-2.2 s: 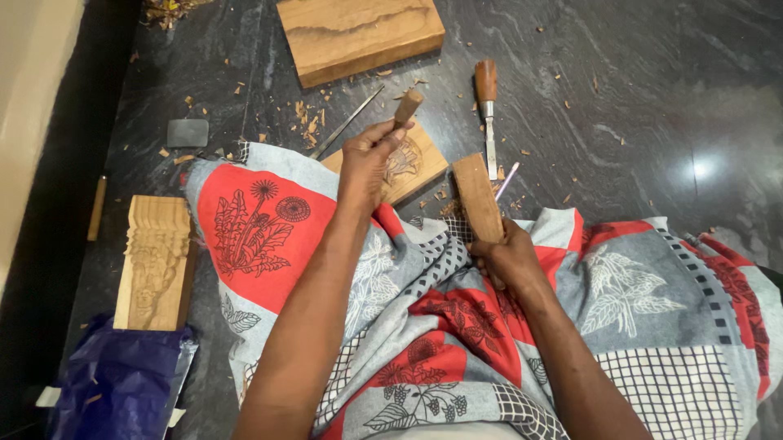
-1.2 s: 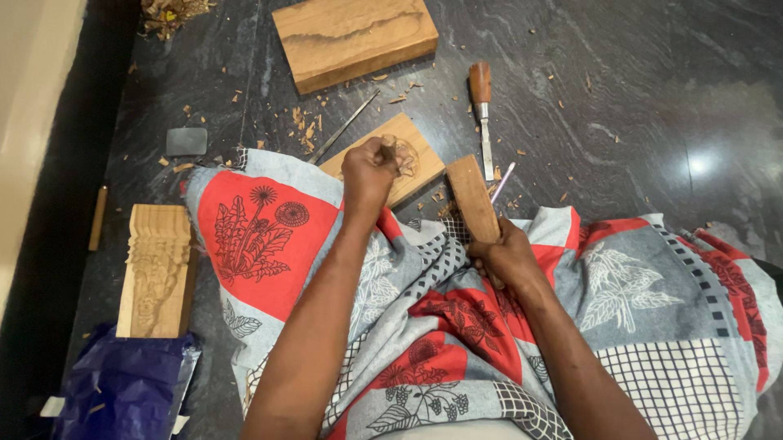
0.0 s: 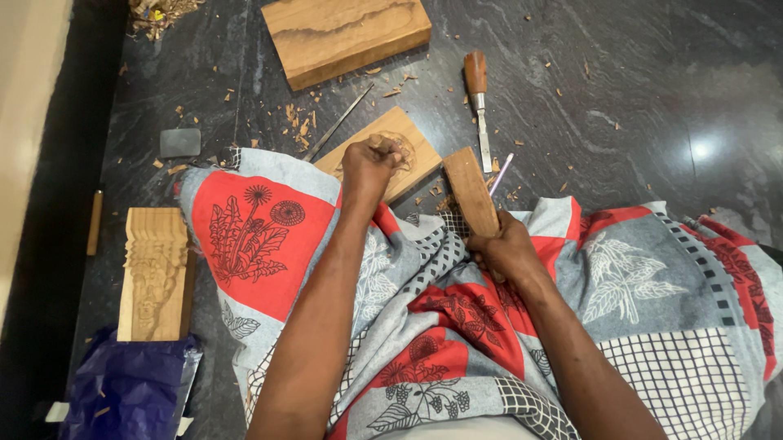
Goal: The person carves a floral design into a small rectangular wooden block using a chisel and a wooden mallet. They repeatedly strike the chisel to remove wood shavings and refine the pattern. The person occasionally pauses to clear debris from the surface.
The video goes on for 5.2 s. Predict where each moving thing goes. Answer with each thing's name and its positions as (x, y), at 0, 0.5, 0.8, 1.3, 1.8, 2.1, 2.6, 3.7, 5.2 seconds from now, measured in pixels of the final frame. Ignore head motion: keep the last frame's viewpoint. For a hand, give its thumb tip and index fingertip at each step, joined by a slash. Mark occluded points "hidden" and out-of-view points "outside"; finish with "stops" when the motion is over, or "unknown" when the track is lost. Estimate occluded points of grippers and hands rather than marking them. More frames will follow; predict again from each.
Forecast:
small wooden-handled carving chisel: (382, 147) (382, 147) (381, 148) (386, 151) (401, 152) (405, 142) (389, 141) (403, 154) (379, 144)
wooden mallet: (473, 203) (474, 202) (475, 202) (477, 192) (478, 170) (496, 178) (501, 179) (494, 160) (497, 163)
right hand: (468, 240)/(476, 223) (469, 240)/(476, 224) (469, 240)/(476, 222) (467, 236)/(480, 218) (465, 219)/(497, 190) (478, 224)/(507, 198) (482, 225)/(508, 201) (477, 209)/(520, 179) (489, 207)/(523, 182)

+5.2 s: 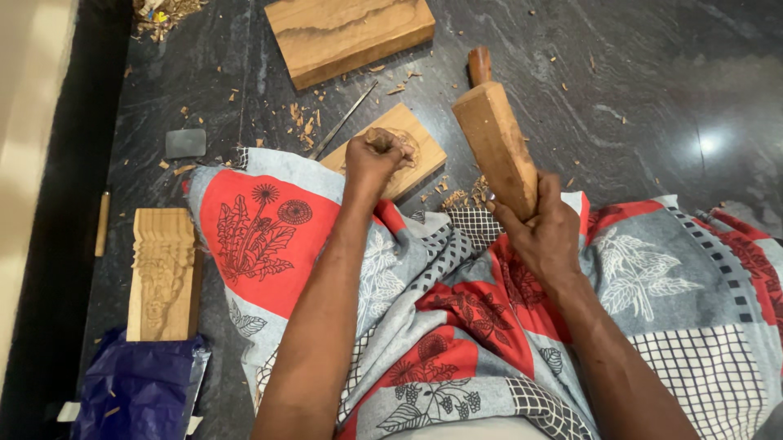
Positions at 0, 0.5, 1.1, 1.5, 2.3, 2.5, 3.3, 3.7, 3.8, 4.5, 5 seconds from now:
small wooden-handled carving chisel: (380, 142) (381, 143) (391, 146) (387, 145) (380, 144) (380, 144) (391, 147) (383, 142) (385, 143) (400, 136) (385, 135)
wooden mallet: (500, 159) (503, 159) (499, 157) (436, 154) (502, 140) (503, 138) (473, 106) (511, 113) (510, 111) (454, 102) (496, 114)
left hand: (400, 147)/(400, 145) (403, 145)/(403, 146) (409, 151)/(409, 149) (414, 152)/(411, 146) (400, 152)/(402, 145) (402, 153)/(403, 144) (410, 152)/(415, 150) (403, 150)/(404, 143) (403, 150)/(406, 144) (416, 149)/(418, 151) (406, 145)/(408, 143)
right hand: (493, 203)/(528, 178) (494, 204)/(527, 178) (489, 202)/(525, 172) (459, 191)/(473, 160) (493, 189)/(530, 162) (494, 189)/(530, 164) (474, 162)/(514, 133) (497, 167)/(537, 145) (496, 167)/(536, 141) (463, 154)/(497, 117) (489, 168)/(526, 145)

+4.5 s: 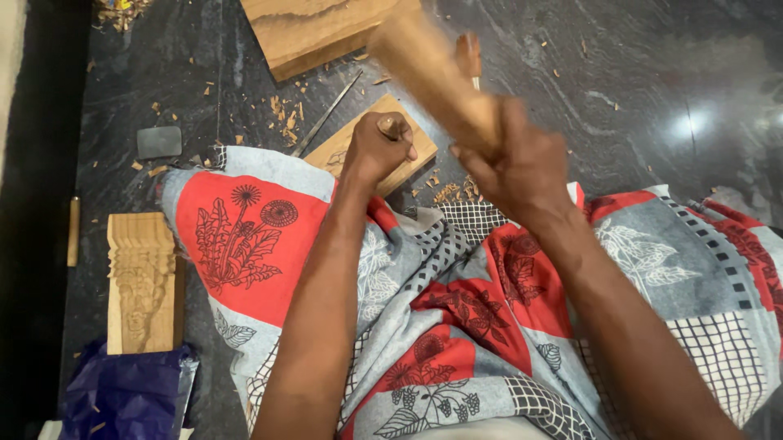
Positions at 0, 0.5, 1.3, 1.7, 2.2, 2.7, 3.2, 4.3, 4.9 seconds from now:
small wooden-handled carving chisel: (390, 128) (374, 127) (378, 126) (385, 126) (387, 126) (391, 133) (362, 129) (402, 134) (405, 155)
wooden mallet: (447, 93) (491, 106) (485, 106) (483, 99) (475, 90) (434, 125) (474, 192) (474, 188) (458, 172)
left hand: (407, 141)/(409, 143) (396, 138)/(398, 136) (400, 135)/(402, 134) (407, 137)/(406, 139) (404, 140)/(406, 141) (407, 140)/(408, 146) (384, 134)/(383, 124) (404, 145)/(409, 132) (407, 153)/(409, 146)
right hand: (456, 148)/(492, 109) (484, 162)/(522, 137) (479, 165)/(517, 135) (477, 161)/(514, 127) (470, 153)/(509, 116) (461, 169)/(481, 137) (467, 214)/(475, 219) (465, 206)/(470, 208) (462, 211)/(490, 178)

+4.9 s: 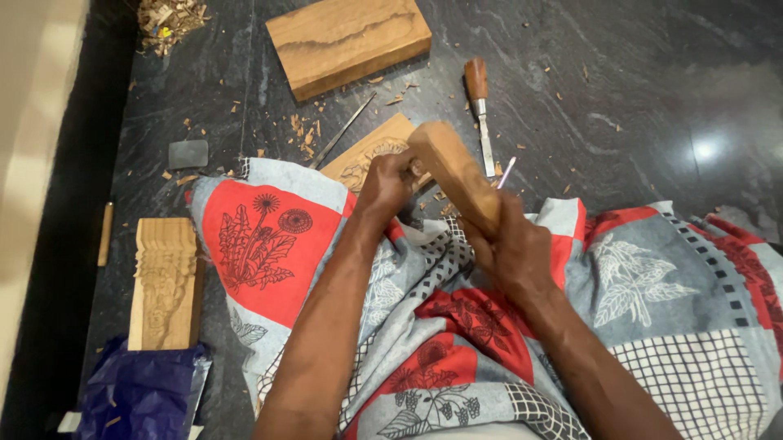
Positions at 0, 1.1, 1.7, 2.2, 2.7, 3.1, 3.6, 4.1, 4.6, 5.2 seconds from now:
small wooden-handled carving chisel: (414, 169) (376, 150) (391, 156) (372, 145) (353, 134) (394, 136) (375, 125) (381, 105) (415, 118) (441, 137)
wooden mallet: (462, 185) (493, 172) (471, 153) (425, 143) (495, 169) (479, 184) (476, 184) (471, 191) (470, 185) (476, 184)
left hand: (415, 166)/(417, 160) (396, 159)/(399, 149) (402, 160)/(413, 160) (414, 158)/(411, 152) (371, 128)/(368, 127) (408, 150)/(411, 146) (394, 131)/(395, 125) (394, 120)/(392, 112) (418, 142)/(423, 133) (424, 158)/(446, 157)
right hand: (465, 221)/(492, 190) (479, 212)/(509, 201) (466, 201)/(504, 177) (446, 182)/(475, 162) (488, 196)/(495, 201) (475, 208)/(483, 211) (473, 210)/(482, 213) (470, 226)/(498, 215) (470, 226)/(500, 216) (452, 147)/(456, 105)

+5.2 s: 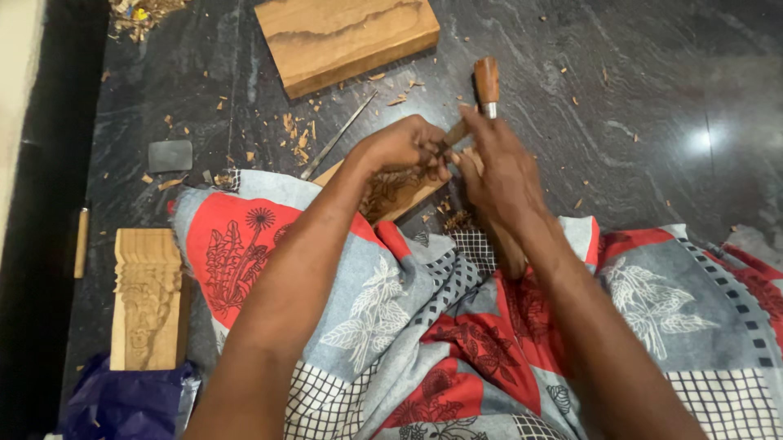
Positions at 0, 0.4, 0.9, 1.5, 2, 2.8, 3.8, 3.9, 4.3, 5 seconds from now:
small wooden-handled carving chisel: (448, 141) (464, 181) (479, 167) (501, 152) (521, 148) (453, 138) (453, 140) (455, 139) (453, 144) (459, 144)
left hand: (426, 159)/(450, 158) (411, 171)/(417, 143) (405, 178)/(373, 114) (476, 175)/(485, 178) (451, 160)/(456, 170) (376, 112)/(378, 123) (381, 167)/(380, 160) (382, 167)/(382, 159) (382, 162)/(385, 159) (385, 160)/(384, 156)
right hand: (461, 155)/(468, 110) (460, 191)/(464, 184) (485, 177)/(483, 165) (481, 162)/(477, 169) (509, 143)/(501, 155) (433, 159)/(447, 162) stops

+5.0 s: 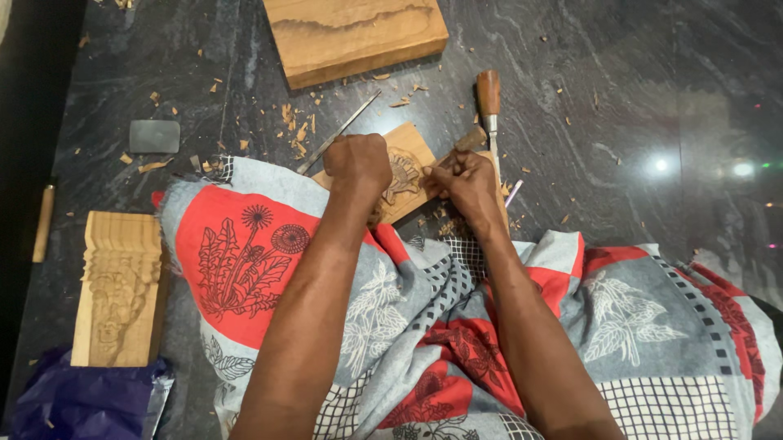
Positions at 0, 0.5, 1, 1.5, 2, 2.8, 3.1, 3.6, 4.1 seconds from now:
small wooden-handled carving chisel: (453, 154) (455, 163) (462, 170) (456, 173) (448, 191) (448, 191) (449, 189) (446, 193) (451, 197)
right hand: (429, 168)/(434, 172) (434, 170)/(432, 182) (439, 174)/(435, 180) (435, 174)/(433, 181) (431, 185)/(430, 192) (435, 185)/(433, 185) (434, 184)/(432, 185) (430, 188)/(429, 189) (430, 190)/(428, 200)

